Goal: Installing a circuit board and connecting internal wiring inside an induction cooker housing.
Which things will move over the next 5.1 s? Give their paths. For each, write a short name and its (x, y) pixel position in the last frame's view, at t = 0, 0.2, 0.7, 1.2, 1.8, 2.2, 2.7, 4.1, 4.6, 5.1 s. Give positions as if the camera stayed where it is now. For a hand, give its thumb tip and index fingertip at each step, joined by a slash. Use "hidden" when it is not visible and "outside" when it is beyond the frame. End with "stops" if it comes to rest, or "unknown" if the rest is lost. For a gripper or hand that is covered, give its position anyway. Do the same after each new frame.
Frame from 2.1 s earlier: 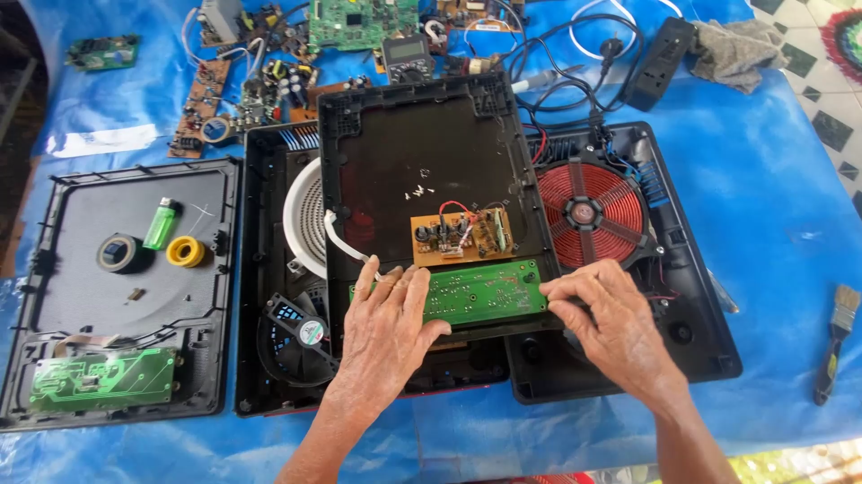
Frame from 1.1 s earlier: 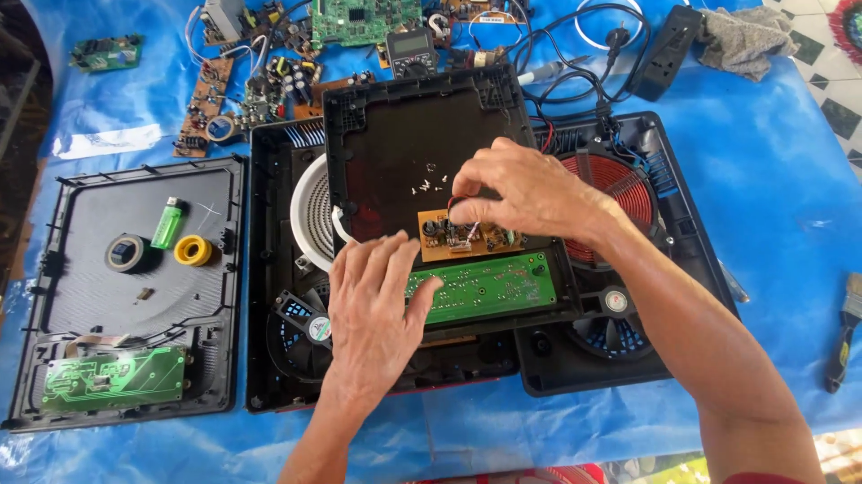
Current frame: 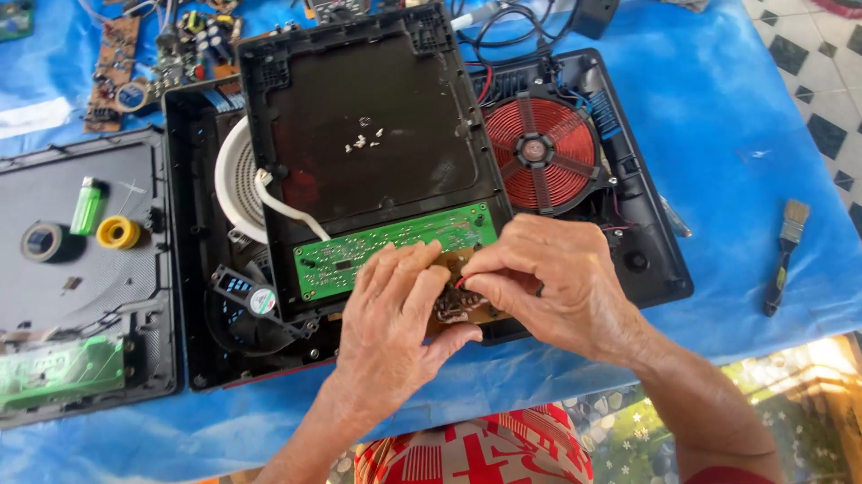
small brown circuit board with red wires: (471, 286) (456, 304) (428, 277) (438, 248) (424, 238) (417, 235) (406, 229) stops
left hand: (487, 328)/(443, 279) (477, 340)/(433, 302) (439, 302)/(402, 282) (434, 289)/(409, 224) (430, 279)/(411, 220) (431, 258)/(405, 227) (413, 242)/(404, 246) (399, 246)/(402, 255) (402, 246)/(410, 256) (388, 247)/(397, 272)
right hand: (464, 273)/(469, 276) (462, 288)/(460, 293) (445, 292)/(437, 276) (441, 253)/(440, 249) (419, 264)/(425, 263) (420, 237)/(427, 241) (415, 248)/(415, 242) (406, 246)/(416, 243) (421, 252)/(449, 250) (432, 235)/(424, 242)

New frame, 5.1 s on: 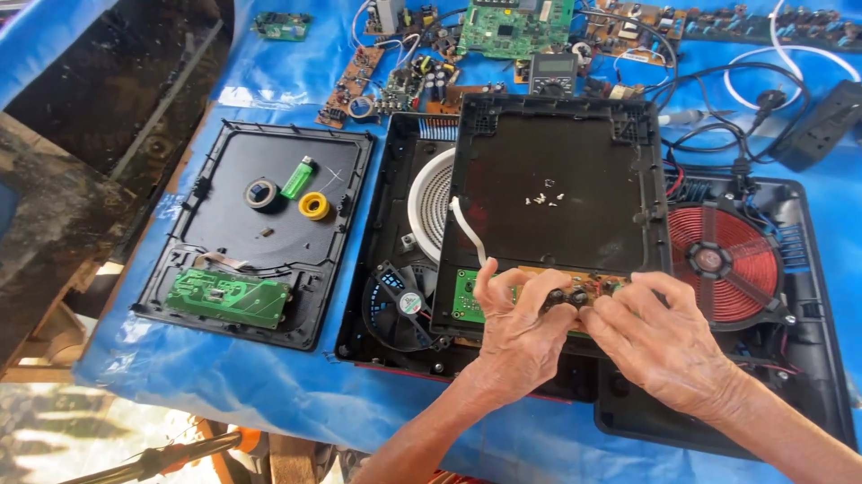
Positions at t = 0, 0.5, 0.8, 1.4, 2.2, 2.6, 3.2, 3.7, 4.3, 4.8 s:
small brown circuit board with red wires: (572, 296) (577, 294) (574, 297) (576, 296) (574, 301) (574, 299) (575, 315) (579, 312) stops
left hand: (556, 303)/(557, 329) (561, 301)/(569, 323) (567, 311)/(569, 321) (566, 306)/(572, 317) (569, 311)/(573, 315) (571, 310)/(569, 304) (558, 310)/(572, 319) (564, 308)/(577, 313) (570, 305)/(574, 314) (579, 316)/(583, 318)
right hand: (604, 308)/(593, 311) (604, 299)/(600, 307) (583, 317)/(597, 320) (606, 299)/(594, 306) (591, 320)/(591, 308) (593, 305)/(590, 309) (590, 305)/(598, 318) (611, 298)/(599, 313) (607, 311)/(596, 304) (619, 309)/(594, 311)

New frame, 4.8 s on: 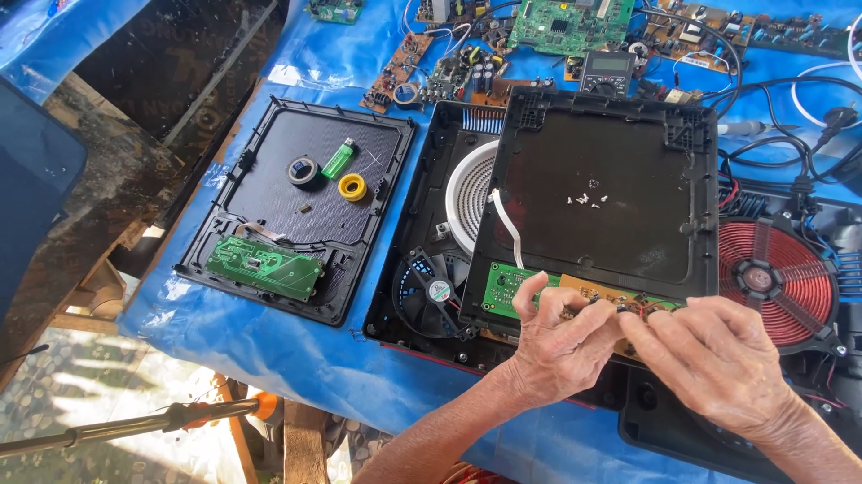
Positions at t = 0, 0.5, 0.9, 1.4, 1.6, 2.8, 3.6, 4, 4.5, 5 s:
left hand: (618, 321)/(621, 324) (600, 315)/(610, 321) (600, 321)/(606, 327) (603, 319)/(605, 324) (609, 325)/(607, 324) (605, 322)/(596, 330) (607, 315)/(611, 326) (623, 322)/(612, 326) (619, 324)/(612, 332) (613, 326)/(612, 332)
right hand: (660, 318)/(634, 318) (626, 326)/(625, 319) (636, 316)/(636, 327) (626, 315)/(625, 320) (626, 321)/(623, 320) (626, 316)/(632, 318) (627, 319)/(630, 319) (640, 307)/(641, 314) (654, 317)/(635, 320) (630, 330)/(631, 327)

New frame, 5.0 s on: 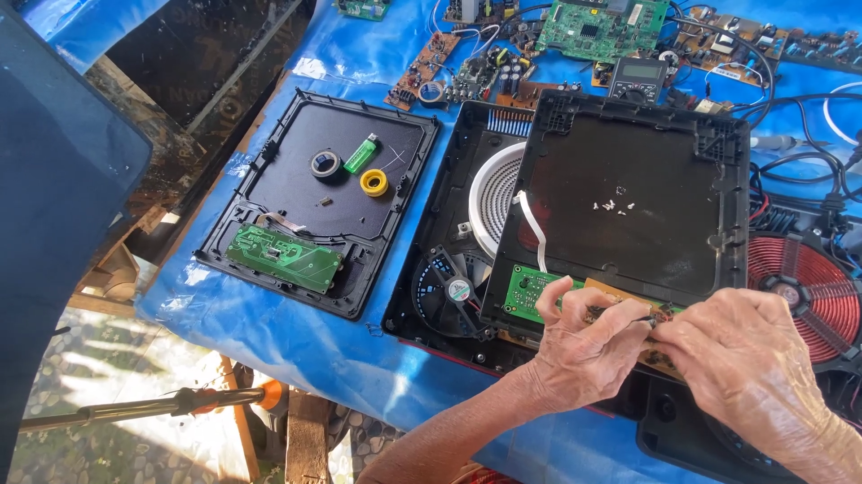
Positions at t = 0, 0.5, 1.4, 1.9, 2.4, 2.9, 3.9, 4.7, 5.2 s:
left hand: (641, 333)/(639, 338) (634, 332)/(645, 348) (624, 333)/(625, 345) (633, 341)/(625, 350) (621, 332)/(624, 352) (635, 328)/(636, 341) (641, 335)/(650, 345) (642, 339)/(638, 355) (641, 338)/(640, 352)
right hand: (658, 338)/(658, 335) (669, 334)/(672, 345) (651, 333)/(648, 327) (672, 333)/(661, 343) (670, 340)/(652, 334) (667, 336)/(666, 337) (695, 325)/(688, 331) (670, 353)/(662, 339) (671, 349)/(668, 344)

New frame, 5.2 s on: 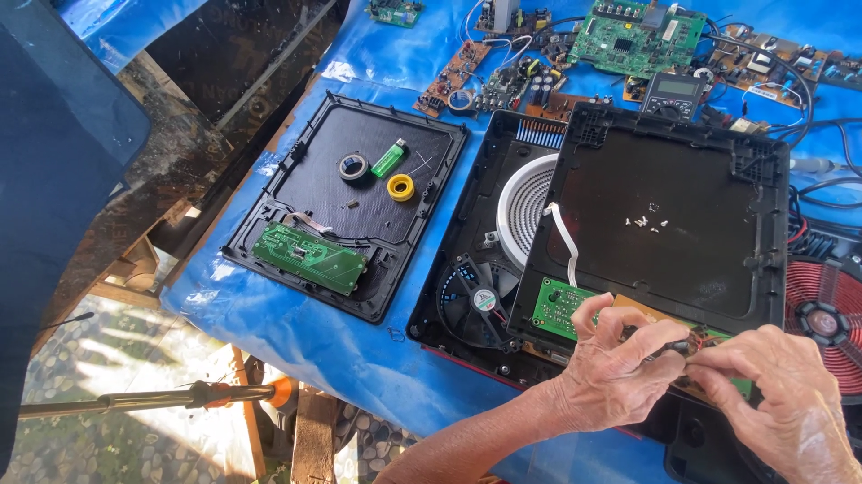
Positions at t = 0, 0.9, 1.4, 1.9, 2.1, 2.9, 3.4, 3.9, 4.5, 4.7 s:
left hand: (670, 357)/(669, 371) (675, 355)/(669, 374) (662, 361)/(662, 369) (665, 362)/(662, 369) (670, 364)/(670, 365) (677, 366)/(678, 359) (677, 356)/(682, 360) (673, 359)/(676, 363) (670, 353)/(668, 361) (677, 359)/(675, 359)
right hand: (698, 370)/(694, 365) (694, 375)/(696, 373) (697, 366)/(697, 364) (688, 364)/(684, 361) (688, 367)/(694, 367) (703, 365)/(700, 377) (717, 367)/(702, 363) (712, 367)/(704, 360) (722, 375)/(706, 363) (709, 370)/(727, 366)

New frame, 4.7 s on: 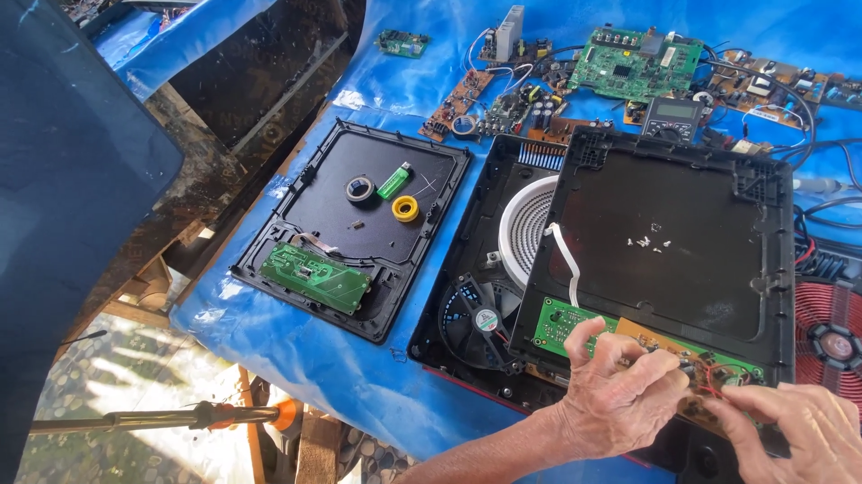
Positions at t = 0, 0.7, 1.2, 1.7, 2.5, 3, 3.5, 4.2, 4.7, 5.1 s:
left hand: (676, 381)/(675, 381) (679, 373)/(685, 381) (675, 377)/(683, 385) (665, 370)/(683, 383) (660, 370)/(685, 390) (682, 373)/(686, 385) (659, 372)/(658, 381) (651, 373)/(653, 379) (648, 383)/(648, 383) (641, 382)/(650, 389)
right hand: (715, 395)/(734, 391) (721, 398)/(714, 391) (706, 400)/(714, 391) (715, 401)/(715, 390) (709, 404)/(704, 393) (709, 394)/(707, 387) (708, 405)/(713, 381) (677, 390)/(683, 385) (678, 391)/(682, 386) (677, 395)/(682, 392)

